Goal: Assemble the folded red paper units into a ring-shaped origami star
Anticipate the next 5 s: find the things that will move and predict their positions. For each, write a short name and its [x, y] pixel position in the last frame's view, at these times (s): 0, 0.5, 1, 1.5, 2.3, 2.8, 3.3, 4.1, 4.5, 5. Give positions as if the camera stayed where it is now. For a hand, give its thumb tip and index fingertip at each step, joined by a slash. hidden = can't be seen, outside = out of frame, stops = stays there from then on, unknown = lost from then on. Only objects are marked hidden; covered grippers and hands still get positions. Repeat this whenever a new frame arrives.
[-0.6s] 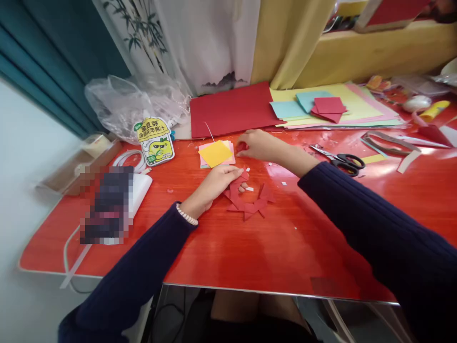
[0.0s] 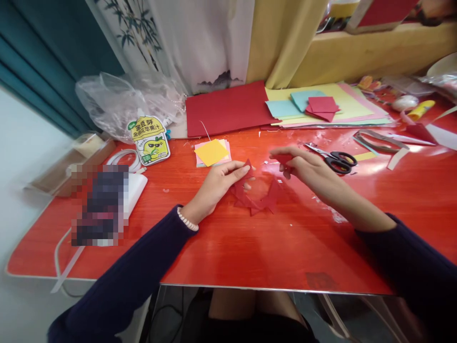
red origami star ring: [256, 191] [276, 183] [273, 188] [270, 188] [267, 189] [268, 189] [276, 186] [277, 184] [275, 185] [272, 194]
folded red paper unit: [284, 163] [321, 158] [288, 166] [296, 151] [293, 151] [305, 152] [300, 162] [302, 175] [297, 174] [288, 174]
left hand: [251, 167]/[252, 171] [263, 178]/[261, 170] [263, 172]/[260, 169] [262, 171]/[258, 169] [260, 169]/[257, 167] [260, 171]/[256, 170] [264, 176]/[262, 172] [261, 183]/[266, 171] [262, 184]/[265, 174] [263, 179]/[261, 170]
right hand: [291, 158]/[272, 154] [306, 164]/[301, 165] [281, 169]/[278, 178] [293, 156]/[300, 144] [297, 153]/[290, 147] [297, 156]/[301, 131] [290, 172]/[287, 163] [293, 182]/[292, 176] [291, 178]/[287, 173] [276, 175]/[275, 171]

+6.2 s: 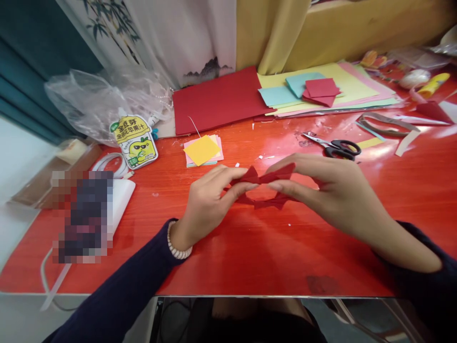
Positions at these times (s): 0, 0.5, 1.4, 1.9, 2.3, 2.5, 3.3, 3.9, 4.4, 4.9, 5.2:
red origami star ring: [265, 191] [258, 199] [257, 202] [250, 186] [253, 199] [257, 198] [258, 195] [260, 192] [261, 196] [264, 201] [267, 203]
folded red paper unit: [278, 174] [269, 173] [266, 177] [252, 162] hidden hidden hidden hidden hidden hidden hidden
left hand: [254, 186]/[254, 182] [252, 177]/[252, 183] [254, 180]/[254, 188] [244, 167]/[244, 170] [253, 174]/[252, 177] [255, 178]/[258, 173] [249, 178]/[255, 161] [248, 176]/[255, 162] [251, 181]/[262, 164] [252, 182]/[258, 167] [257, 186]/[257, 177]
right hand: [268, 183]/[270, 186] [260, 175]/[276, 194] [258, 179]/[272, 197] [260, 181]/[259, 189] [259, 183]/[258, 187] [261, 181]/[258, 183] [262, 182]/[259, 185] [264, 180]/[262, 183] [264, 183]/[263, 189] [266, 181]/[272, 186] [264, 183]/[270, 188]

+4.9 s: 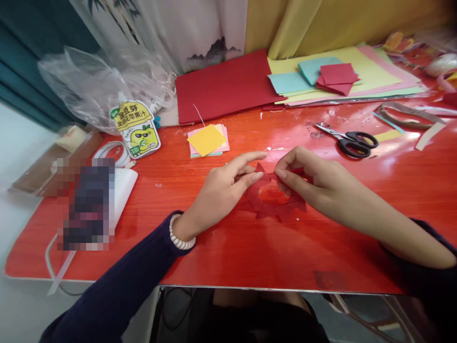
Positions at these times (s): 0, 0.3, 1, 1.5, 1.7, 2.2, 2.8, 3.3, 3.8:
red origami star ring: [274, 193] [277, 196] [282, 201] [277, 198] [273, 197] [273, 201] [267, 157] [266, 172] [268, 188]
left hand: [262, 174]/[269, 157] [267, 178]/[266, 168] [269, 189]/[269, 180] [263, 180]/[261, 174] [262, 181]/[260, 186] [263, 184]/[260, 191] [252, 164]/[246, 160] [254, 165]/[247, 162] [259, 172]/[245, 183]
right hand: [277, 172]/[283, 178] [275, 175]/[280, 180] [283, 187]/[285, 190] [279, 181]/[278, 186] [276, 178]/[278, 185] [272, 181]/[272, 188] [271, 169]/[271, 167] [277, 157]/[274, 160] [259, 172]/[261, 180]

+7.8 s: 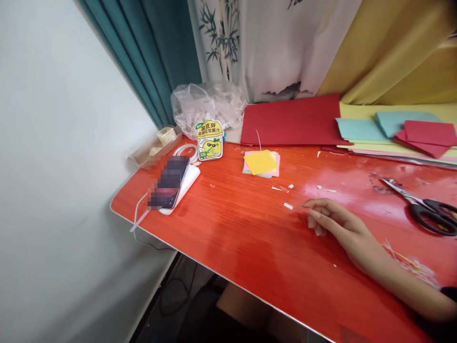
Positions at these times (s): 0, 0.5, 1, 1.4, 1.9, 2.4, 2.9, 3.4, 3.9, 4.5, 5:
red origami star ring: hidden hidden [291, 132] [336, 177] [340, 199] [344, 204] [345, 206] [338, 213] [329, 216] [323, 197] [322, 212]
right hand: [312, 212]/[304, 210] [311, 211]/[304, 208] [310, 214]/[306, 212] [388, 178]/[368, 177] [354, 189]/[347, 193] [365, 194]/[356, 196] [362, 198]/[354, 197] [353, 200]/[345, 205] [343, 196]/[339, 203] [344, 193]/[335, 194] [336, 198]/[330, 202]

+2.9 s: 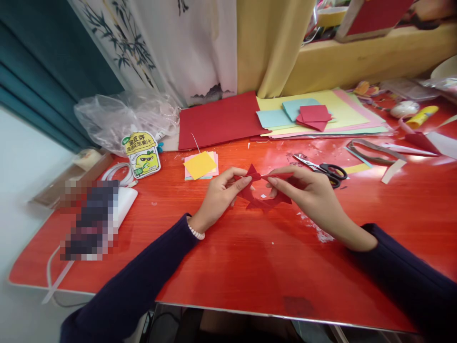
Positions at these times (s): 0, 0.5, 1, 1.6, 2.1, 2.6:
red origami star ring: [264, 191] [261, 198] [259, 202] [253, 186] [255, 200] [254, 184]
left hand: [251, 178]/[250, 181] [255, 182]/[254, 187] [256, 183]/[253, 189] [244, 171]/[241, 175] [251, 181]/[250, 185] [241, 169]/[240, 174]
right hand: [270, 181]/[268, 181] [265, 184]/[264, 189] [262, 182]/[264, 188] [265, 178]/[261, 181] [261, 184]/[260, 189] [268, 173]/[260, 177]

